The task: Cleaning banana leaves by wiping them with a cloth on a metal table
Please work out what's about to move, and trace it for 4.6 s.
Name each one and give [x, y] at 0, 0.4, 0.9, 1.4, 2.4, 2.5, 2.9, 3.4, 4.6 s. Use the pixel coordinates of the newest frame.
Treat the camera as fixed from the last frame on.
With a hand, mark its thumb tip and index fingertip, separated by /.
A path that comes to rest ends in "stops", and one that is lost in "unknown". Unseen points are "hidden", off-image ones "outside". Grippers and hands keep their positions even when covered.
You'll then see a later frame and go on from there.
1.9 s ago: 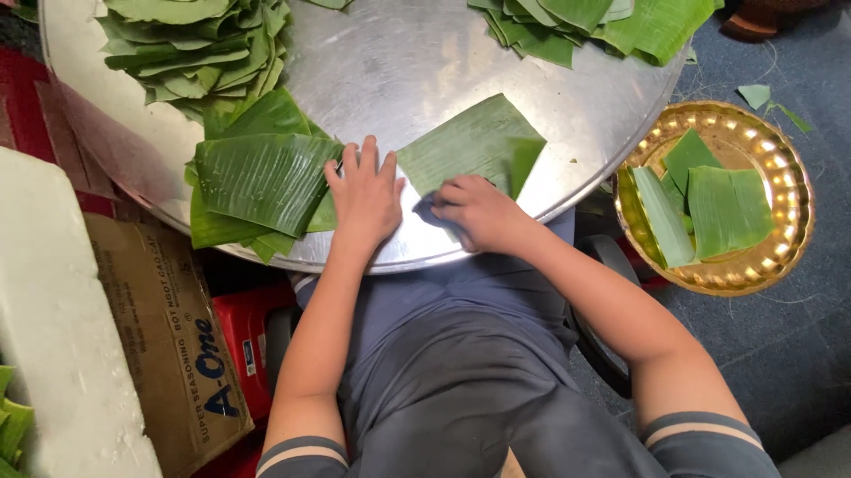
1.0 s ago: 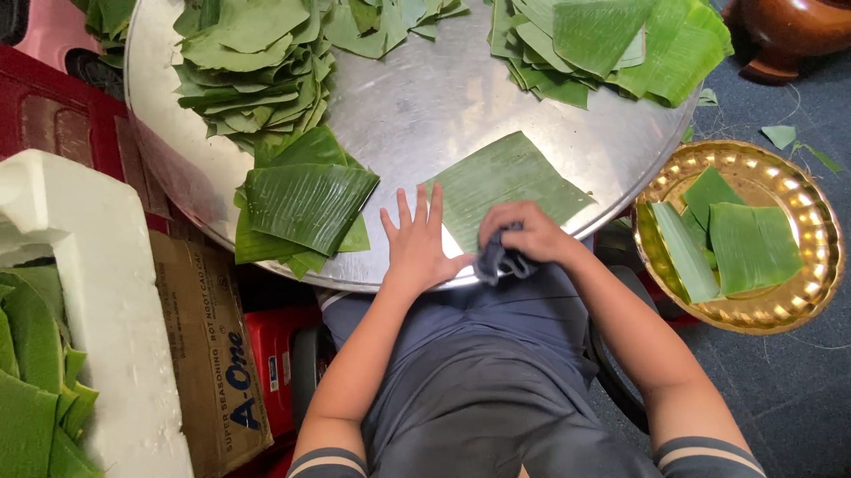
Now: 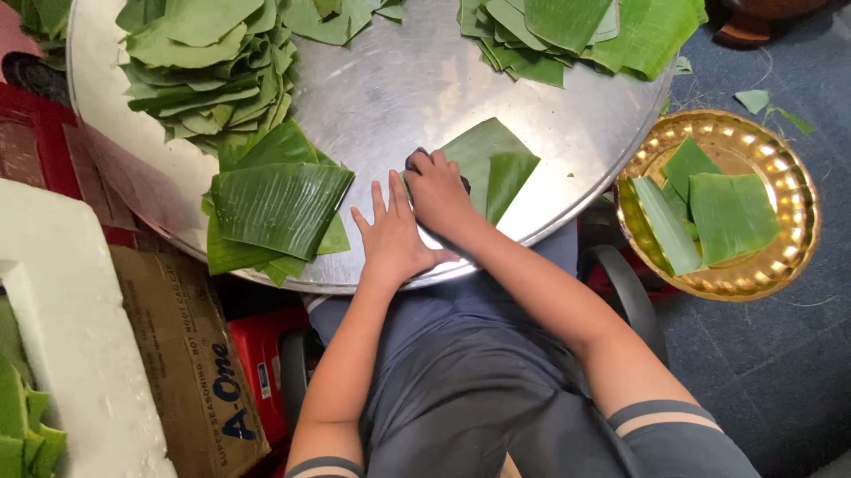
dark blue cloth: [428, 167] [471, 127] [513, 144] [507, 166] [444, 202] [442, 203] [424, 161] [412, 147] [536, 164]
square banana leaf piece: [481, 169] [458, 189] [464, 180] [462, 175] [478, 169] [477, 168] [474, 164] [473, 168] [474, 184]
left hand: [462, 263]/[394, 176] [462, 263]/[393, 175] [460, 256]/[397, 175] [454, 251]/[393, 171] [453, 253]/[398, 175] [452, 252]/[399, 175] [453, 253]/[390, 161] [453, 254]/[382, 166] [460, 252]/[460, 236]
right hand: [421, 196]/[408, 185] [465, 145]/[463, 132] [517, 148]/[502, 140] [505, 174]/[501, 159] [448, 239]/[435, 224] [449, 236]/[433, 226] [406, 193]/[401, 178] [409, 184]/[400, 164] [531, 164]/[529, 158]

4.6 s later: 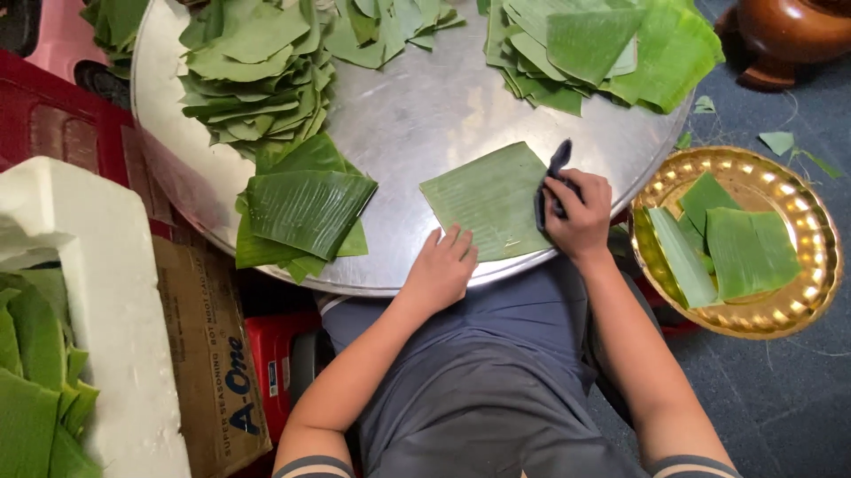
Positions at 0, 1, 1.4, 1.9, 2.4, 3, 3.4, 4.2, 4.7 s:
dark blue cloth: [552, 186] [431, 178] [455, 182] [426, 234] [432, 230] [468, 176] [514, 150] [515, 182] [509, 190]
square banana leaf piece: [492, 202] [482, 216] [479, 230] [493, 215] [491, 214] [491, 218] [481, 223] stops
left hand: [474, 266]/[475, 251] [410, 195]/[412, 191] [441, 194]/[443, 186] [469, 163]/[479, 130] [444, 149]/[449, 148] [429, 237]/[432, 216] [428, 238]/[426, 197] [438, 232]/[429, 200] [443, 239]/[439, 200]
right hand: [547, 186]/[546, 180] [433, 222]/[417, 200] [462, 215]/[451, 201] [445, 262]/[447, 258] [450, 244]/[443, 240] [460, 219]/[448, 197] [496, 187]/[494, 170] [506, 227]/[496, 207] [512, 231]/[493, 218]

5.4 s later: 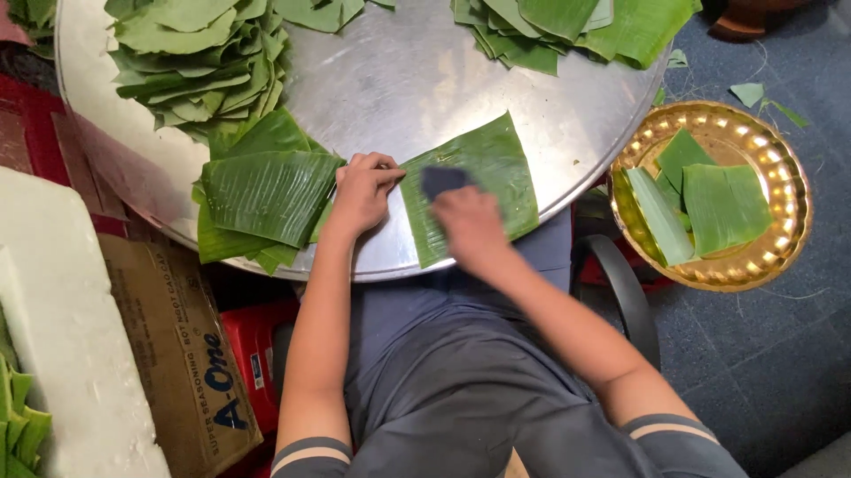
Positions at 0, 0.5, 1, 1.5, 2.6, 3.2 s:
dark blue cloth: [445, 183] [535, 164] [549, 172] [549, 168] [552, 160] [553, 160]
square banana leaf piece: [471, 189] [463, 195] [353, 196] [260, 190] [275, 177] [275, 177]
small banana leaf piece: [193, 11] [193, 11] [193, 11] [193, 11] outside [458, 151]
left hand: [393, 181]/[407, 178] [415, 190]/[411, 155] [298, 208]/[303, 185] [204, 133]/[189, 115] [218, 6]/[226, 16] [463, 198]/[471, 188]
right hand: [453, 223]/[434, 218] [530, 199]/[524, 178] [563, 170]/[557, 161] stops

